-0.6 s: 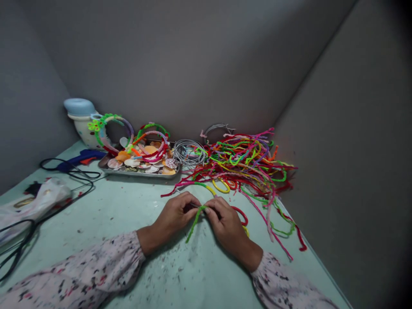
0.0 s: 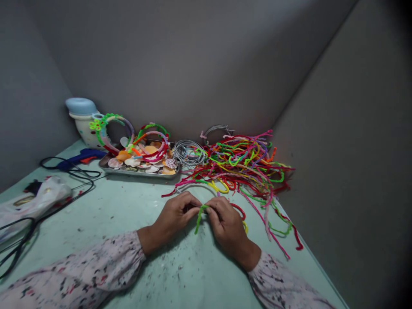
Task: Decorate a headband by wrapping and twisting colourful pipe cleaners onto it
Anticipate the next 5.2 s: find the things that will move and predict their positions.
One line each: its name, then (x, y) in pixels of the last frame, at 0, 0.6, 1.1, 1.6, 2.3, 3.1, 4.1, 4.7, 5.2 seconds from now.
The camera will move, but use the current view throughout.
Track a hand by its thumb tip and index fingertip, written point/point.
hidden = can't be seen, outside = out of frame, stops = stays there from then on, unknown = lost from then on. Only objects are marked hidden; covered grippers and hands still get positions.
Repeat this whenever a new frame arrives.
green pipe cleaner: (200, 215) (202, 204) (199, 201) stops

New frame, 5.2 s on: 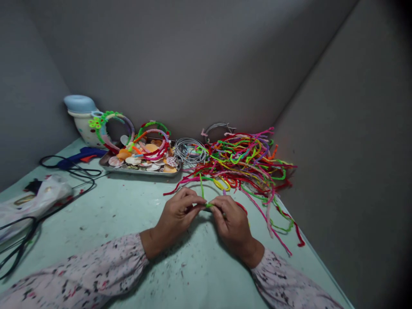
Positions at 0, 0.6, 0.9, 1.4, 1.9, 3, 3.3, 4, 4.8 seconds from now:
green pipe cleaner: (203, 197) (206, 204) (208, 206) (209, 208) (209, 210) (209, 208) (206, 210) (200, 220) (201, 225)
left hand: (203, 206)/(207, 203) (201, 206)/(208, 204) (201, 206)/(206, 206) (201, 207)/(206, 204) (203, 210)/(208, 209) (207, 206)/(207, 211) (207, 206)/(204, 211) (205, 203)/(197, 215) (205, 202)/(195, 215)

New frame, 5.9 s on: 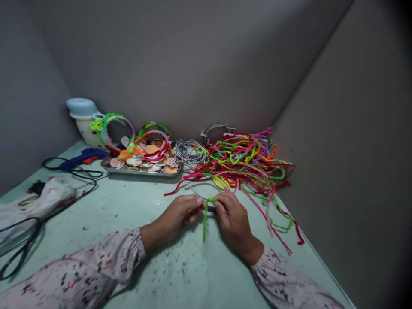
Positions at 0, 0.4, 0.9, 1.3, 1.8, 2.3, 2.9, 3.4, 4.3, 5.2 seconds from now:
green pipe cleaner: (205, 213) (205, 214) (205, 214) (207, 206) (205, 201) (203, 199) (202, 197) (204, 197) stops
left hand: (203, 200)/(203, 211) (197, 203)/(202, 194) (201, 205)/(202, 202) (202, 205)/(201, 205) (204, 205)/(200, 207) (206, 207)/(200, 208) (204, 205)/(200, 208) (205, 205)/(201, 206) (201, 205)/(208, 204) (203, 205)/(208, 203)

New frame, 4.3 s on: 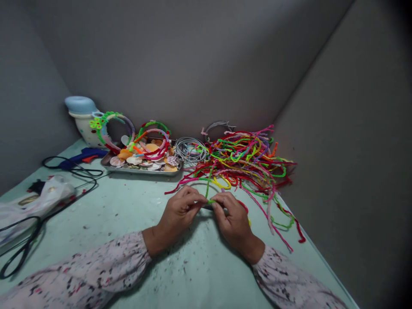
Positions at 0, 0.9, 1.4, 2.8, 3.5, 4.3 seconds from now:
green pipe cleaner: (207, 192) (206, 194) (206, 197) (209, 206) (211, 206) (212, 198)
left hand: (202, 203)/(209, 202) (204, 203)/(209, 201) (203, 203)/(208, 201) (202, 204)/(207, 204) (205, 205)/(207, 205) (199, 201)/(203, 192)
right hand: (214, 205)/(210, 203) (214, 205)/(208, 202) (215, 206)/(209, 201) (216, 208)/(209, 202) (217, 208)/(211, 203) (223, 198)/(219, 196)

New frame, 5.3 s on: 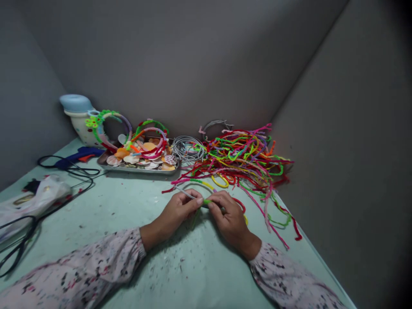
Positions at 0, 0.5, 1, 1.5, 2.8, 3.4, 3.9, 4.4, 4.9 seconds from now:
green pipe cleaner: (205, 203) (196, 214) (198, 214) (196, 214) (199, 206) (199, 204) (201, 201) stops
left hand: (204, 199)/(202, 204) (203, 199)/(196, 209) (202, 199)/(197, 209) (201, 202)/(195, 211) (198, 201)/(199, 197) (199, 201)/(198, 200) stops

